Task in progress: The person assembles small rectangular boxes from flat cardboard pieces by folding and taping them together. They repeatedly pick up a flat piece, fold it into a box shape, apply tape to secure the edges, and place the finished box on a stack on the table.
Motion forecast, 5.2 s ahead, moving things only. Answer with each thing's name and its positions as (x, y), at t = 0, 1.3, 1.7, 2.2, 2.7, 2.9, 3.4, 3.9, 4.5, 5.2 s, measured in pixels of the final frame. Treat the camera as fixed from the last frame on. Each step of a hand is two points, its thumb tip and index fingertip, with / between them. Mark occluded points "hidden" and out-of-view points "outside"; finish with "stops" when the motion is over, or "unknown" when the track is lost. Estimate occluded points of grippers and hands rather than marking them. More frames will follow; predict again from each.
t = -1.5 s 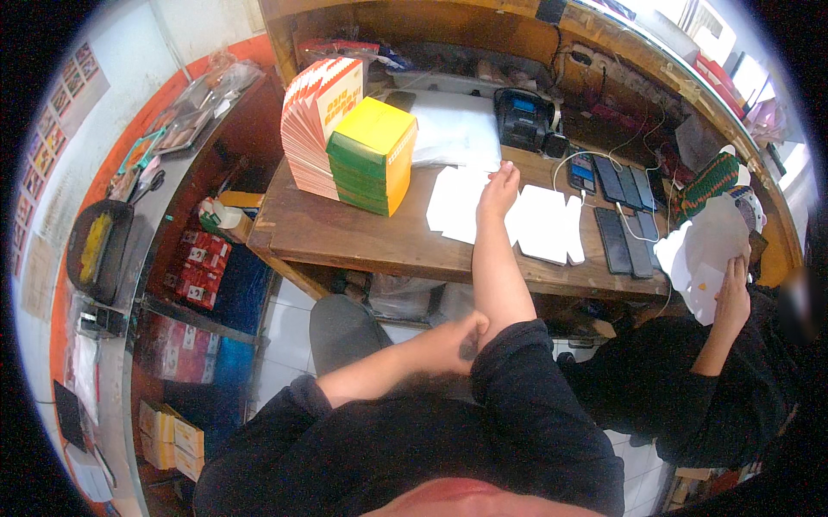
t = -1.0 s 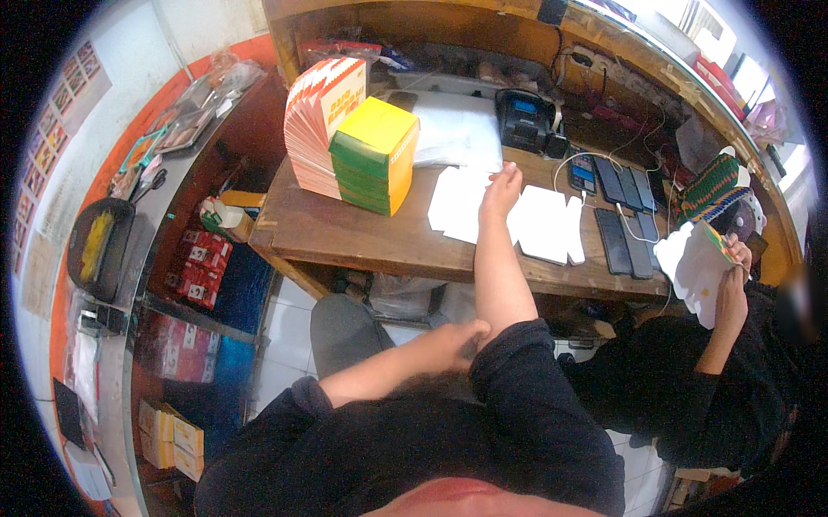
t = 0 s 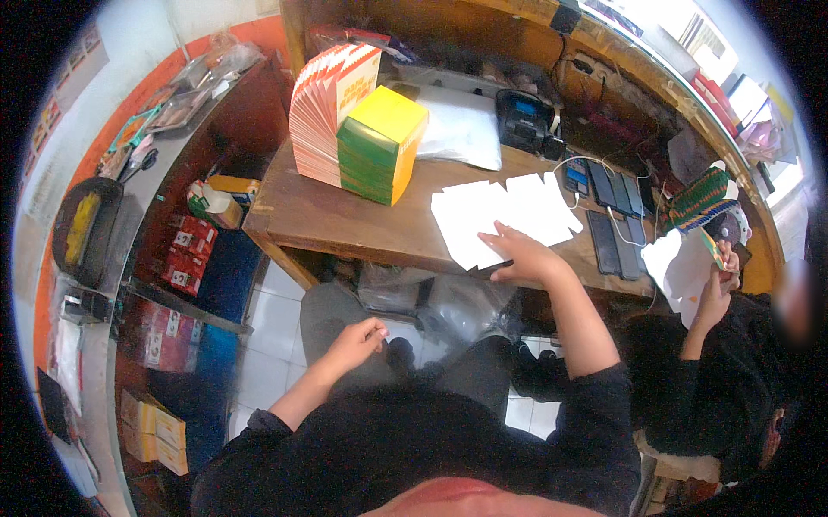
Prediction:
yellow, green and orange cardboard box blank: (502, 217) (501, 216) (506, 216) (511, 208) (428, 338) (425, 331) (420, 337) (419, 333) (419, 338) (419, 329)
left hand: (386, 332)/(384, 335) (399, 337)/(402, 339) (400, 338)/(401, 338) (403, 328)/(405, 318) (402, 318)/(396, 316) (403, 325)/(402, 311) (416, 346)/(422, 326) (413, 333)/(419, 323) (417, 345)/(429, 325) (399, 341)/(387, 339)
right hand: (490, 268)/(482, 235) (475, 229)/(473, 225) (488, 221)/(476, 212) (507, 211)/(503, 198) (433, 330)/(430, 324) (428, 340)/(429, 336) (428, 339)/(429, 333) (437, 340)/(438, 336) (427, 340)/(429, 335) (436, 320)/(439, 304)

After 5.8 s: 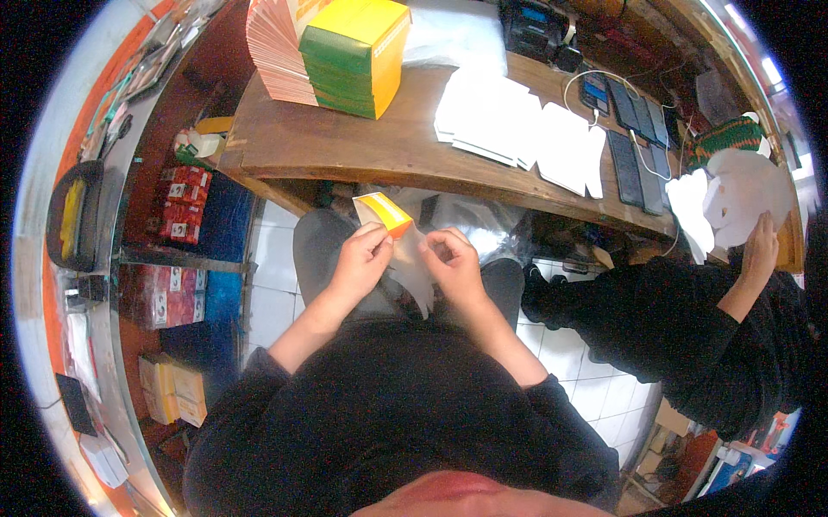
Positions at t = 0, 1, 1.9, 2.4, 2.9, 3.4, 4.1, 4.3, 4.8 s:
yellow, green and orange cardboard box blank: (399, 246) (425, 233) (423, 260) (426, 257) (416, 250) (402, 260) (392, 235) (387, 238) (386, 226)
left hand: (391, 240)/(394, 233) (419, 270)/(426, 253) (408, 271)/(409, 262) (419, 282)/(415, 273) (403, 289)/(406, 289) (410, 242)/(421, 248) (413, 251)/(411, 246) (413, 250)/(410, 243) (418, 259)/(417, 248)
right hand: (421, 247)/(424, 241) (438, 268)/(440, 248) (447, 274)/(443, 270) (439, 286)/(435, 285) (458, 248)/(462, 241) (442, 262)/(436, 256) (422, 264)/(436, 240) (428, 261)/(438, 250) (419, 259)/(422, 256)

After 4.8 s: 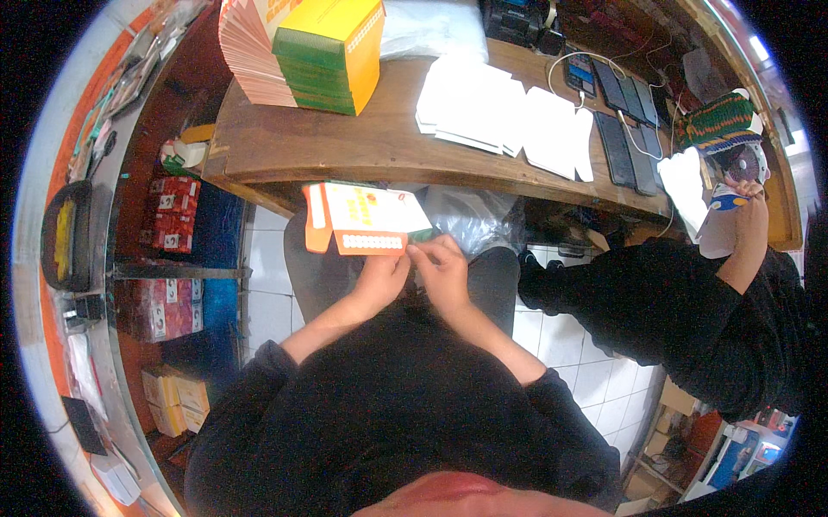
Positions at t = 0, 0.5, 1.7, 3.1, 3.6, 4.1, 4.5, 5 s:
yellow, green and orange cardboard box blank: (375, 222) (394, 253) (379, 228) (436, 231) (420, 230) (419, 234) (408, 245) (400, 221)
left hand: (409, 253)/(407, 242) (418, 263)/(420, 250) (396, 239)/(396, 221) (399, 252)/(405, 250) (402, 280)/(410, 263) (392, 281)/(383, 275) (391, 263)/(375, 256) (359, 147)/(372, 147)
right hand: (410, 254)/(413, 250) (412, 243)/(403, 227) (399, 239)/(401, 244) (424, 266)/(420, 262) (414, 273)/(413, 263) (396, 276)/(398, 267) (407, 251)/(406, 212) (399, 147)/(400, 156)

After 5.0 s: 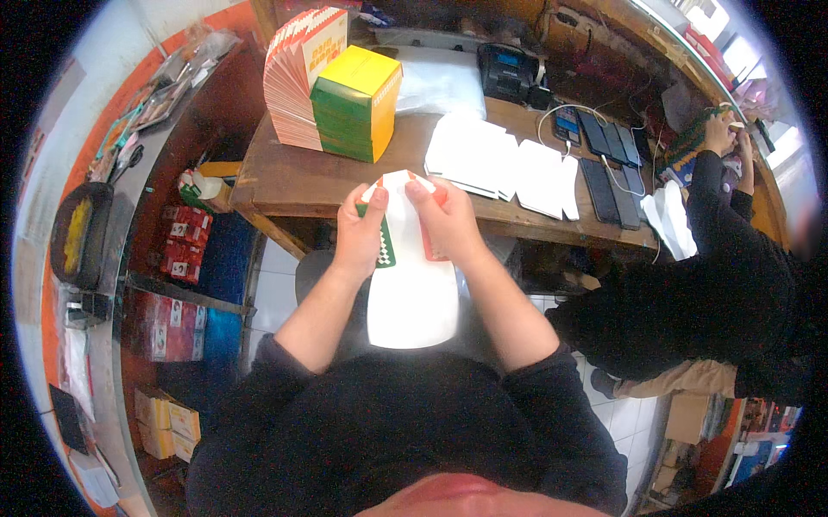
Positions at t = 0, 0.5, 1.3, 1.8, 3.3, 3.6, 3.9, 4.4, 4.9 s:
yellow, green and orange cardboard box blank: (409, 256) (399, 222) (399, 244) (407, 196) (352, 66) stops
yellow, green and orange cardboard box blank: hidden hidden hidden hidden (504, 164) (512, 149) (510, 163) (420, 287) (408, 293)
left hand: (378, 186)/(387, 189) (379, 189)/(382, 192) (382, 214)/(386, 204) (347, 213)/(344, 186) (363, 275)/(367, 259) (373, 277)/(377, 260) (374, 269)/(372, 244) (388, 275)/(386, 268) (402, 303)/(409, 280)
right hand: (412, 187)/(411, 197) (420, 208)/(417, 203) (437, 241)/(463, 198) (435, 237)/(417, 211) (469, 182)/(470, 169) (505, 153)/(488, 135) (511, 182)/(495, 163) (414, 280)/(411, 273) (417, 291)/(413, 286)

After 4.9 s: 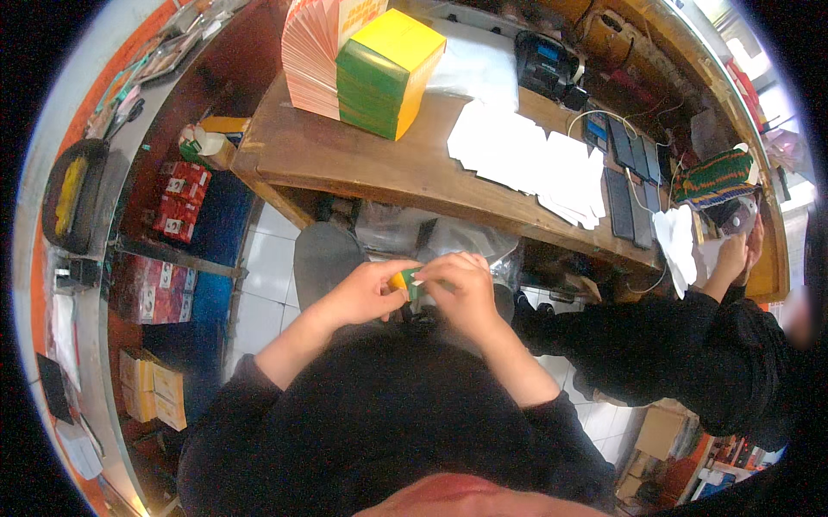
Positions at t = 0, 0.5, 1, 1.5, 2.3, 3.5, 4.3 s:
yellow, green and orange cardboard box blank: (417, 284) (412, 287) (391, 246) (397, 260) (410, 252) (414, 275) (415, 282)
left hand: (409, 295)/(419, 271) (416, 296)/(406, 291) (394, 255)/(395, 244) (393, 258)/(394, 252) (415, 267)/(419, 253) (402, 287)/(402, 284) (417, 307)/(410, 299)
right hand: (426, 284)/(423, 279) (421, 286)/(423, 278) (398, 295)/(408, 252) (414, 274)/(417, 271) (411, 267)/(412, 259) (431, 292)/(434, 290) (430, 311)/(427, 307)

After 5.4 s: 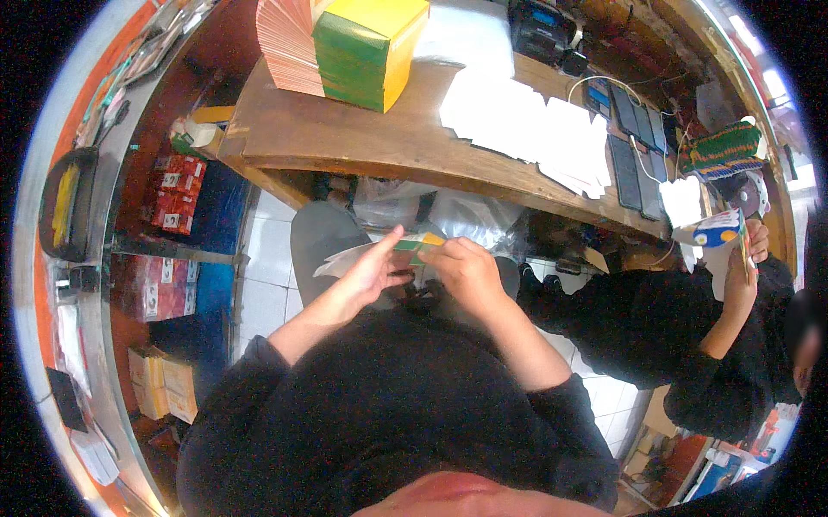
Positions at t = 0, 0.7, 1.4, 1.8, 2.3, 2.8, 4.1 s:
yellow, green and orange cardboard box blank: (399, 255) (374, 221) (409, 256) (408, 255) (376, 227) (408, 253) (436, 268)
left hand: (403, 236)/(413, 242) (404, 246)/(403, 241) (394, 234)/(403, 238) (391, 231)/(398, 229) (403, 235)/(404, 219) (366, 228)/(372, 235) (406, 302)/(399, 291)
right hand: (440, 262)/(429, 252) (412, 254)/(412, 256) (431, 234)/(422, 221) (422, 237)/(427, 236) (405, 237)/(405, 234) (438, 232)/(441, 217) (408, 301)/(413, 273)

